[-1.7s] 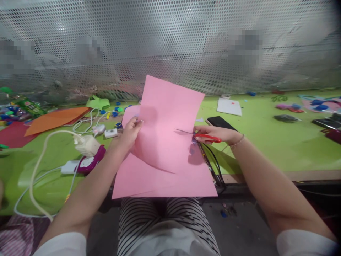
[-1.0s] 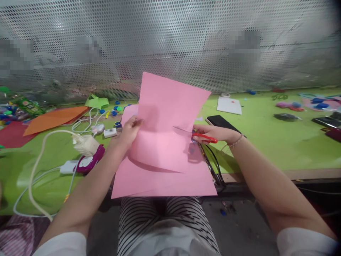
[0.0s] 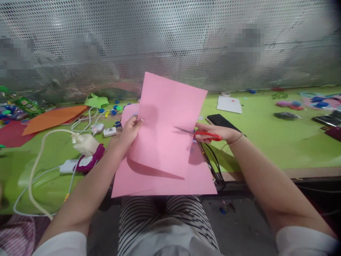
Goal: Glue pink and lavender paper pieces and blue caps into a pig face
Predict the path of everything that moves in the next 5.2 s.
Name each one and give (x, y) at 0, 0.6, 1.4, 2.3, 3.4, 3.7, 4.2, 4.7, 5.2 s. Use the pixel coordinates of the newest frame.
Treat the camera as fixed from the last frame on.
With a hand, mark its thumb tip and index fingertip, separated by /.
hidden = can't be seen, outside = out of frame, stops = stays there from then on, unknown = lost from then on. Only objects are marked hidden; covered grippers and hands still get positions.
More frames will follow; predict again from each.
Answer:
red-handled scissors: (199, 134) (196, 136) (206, 125) (194, 138) (190, 139) (191, 139) (187, 139) stops
pink paper sheet: (166, 124) (169, 130) (158, 115) (170, 131) (170, 134) (173, 137) (175, 138) (174, 139) (171, 153)
left hand: (145, 120)/(144, 119) (149, 123)/(149, 125) (137, 116)/(135, 120) (151, 124)/(151, 125) (148, 123)/(151, 126) (150, 124)/(152, 129) (152, 124)/(156, 127) (153, 125)/(156, 128) (152, 127)/(153, 131)
right hand: (194, 137)/(187, 132) (191, 140)/(192, 138) (201, 130)/(198, 125) (189, 140)/(189, 139) (186, 143)/(186, 141) (185, 143)/(186, 141) (181, 144)/(182, 141) stops

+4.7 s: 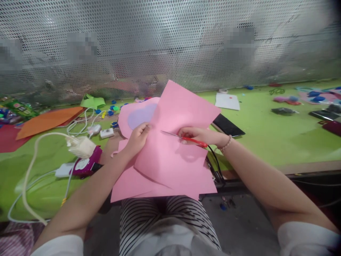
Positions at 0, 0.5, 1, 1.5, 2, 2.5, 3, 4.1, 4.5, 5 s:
red-handled scissors: (186, 139) (187, 138) (183, 138) (182, 138) (183, 139) (181, 138) (198, 115) (224, 100) (234, 94) (242, 89)
pink paper sheet: (173, 139) (169, 153) (173, 162) (172, 163) (175, 171) (175, 172) (158, 131) (152, 135) (148, 126) (130, 107)
pink rectangular paper piece: hidden hidden hidden hidden hidden (188, 124) (194, 133) (203, 107) (206, 97) (214, 104)
left hand: (151, 125)/(154, 128) (150, 127)/(151, 131) (155, 130)/(157, 134) (155, 130)/(156, 134) (160, 134)/(161, 139) (161, 135)/(161, 141) (133, 117)/(134, 121) (136, 130)/(135, 121) (130, 122)/(128, 118) (117, 117)/(113, 113)
right hand: (181, 142)/(181, 141) (181, 142)/(181, 139) (177, 142)/(177, 140) (176, 142)/(178, 140) (177, 143)/(179, 142) (176, 142)/(178, 139) (190, 114)/(193, 114) unknown

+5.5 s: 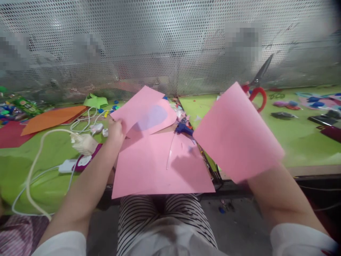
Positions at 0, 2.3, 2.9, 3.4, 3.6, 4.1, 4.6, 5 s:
red-handled scissors: hidden (197, 118) (197, 118) (209, 108) (213, 107) (223, 107) (222, 110) (214, 111)
pink rectangular paper piece: hidden (184, 137) (183, 137) (187, 124) (187, 118) (200, 100) (203, 89) (200, 89)
pink paper oval with plain lavender center: (153, 117) (154, 116) (155, 116) (146, 102) (141, 94) (147, 98) (155, 105) (154, 103)

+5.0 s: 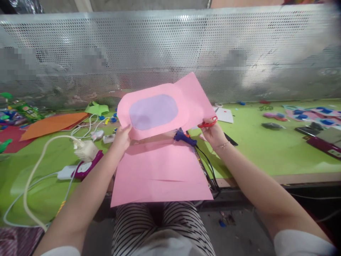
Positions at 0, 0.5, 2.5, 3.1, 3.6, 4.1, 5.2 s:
red-handled scissors: (209, 122) (205, 119) (217, 113) (222, 114) (226, 112) (232, 111) (222, 113)
pink rectangular paper piece: (196, 101) (197, 130) (195, 120) (193, 113) (197, 121) (203, 119) (199, 123)
pink paper oval with plain lavender center: (153, 112) (162, 121) (142, 115) (135, 114) (140, 117) (139, 116) hidden
left hand: (133, 124)/(132, 120) (138, 127)/(137, 123) (118, 121)/(117, 120) (114, 122)/(112, 120) (116, 122)/(116, 122) (116, 121)/(115, 122) unknown
right hand: (203, 120)/(208, 118) (197, 122)/(202, 117) (209, 120)/(214, 112) (212, 118)/(217, 112) (214, 117)/(217, 112) (221, 117)/(222, 111) (212, 116)/(212, 112)

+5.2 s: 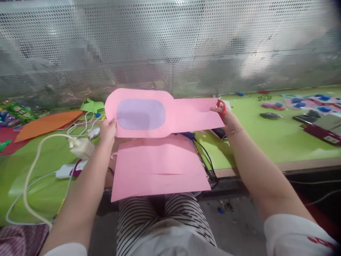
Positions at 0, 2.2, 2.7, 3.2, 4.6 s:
red-handled scissors: (220, 105) (204, 113) (195, 121) (196, 119) (195, 126)
pink rectangular paper piece: (197, 115) (178, 124) (169, 149) stops
pink paper oval with plain lavender center: hidden (131, 100) (132, 119) (132, 138) (127, 156)
blue hot glue gun: (188, 135) (188, 135) (188, 135) (188, 135) (185, 129)
right hand: (209, 108)/(209, 104) (196, 120)/(197, 114) (185, 123)/(185, 118) (192, 125)/(192, 125) (183, 135)/(183, 129)

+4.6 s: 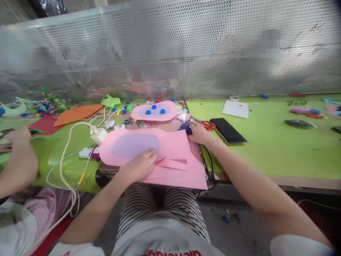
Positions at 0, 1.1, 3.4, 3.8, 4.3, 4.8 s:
pink paper oval with plain lavender center: (134, 146) hidden (125, 141) stops
blue hot glue gun: (186, 127) (193, 116) (193, 114) (191, 117) (190, 118) (182, 124)
right hand: (190, 135)/(190, 129) (200, 124)/(205, 118) (195, 125)/(195, 122) (197, 130)/(196, 124) (189, 132)/(192, 125) (183, 136)/(188, 126)

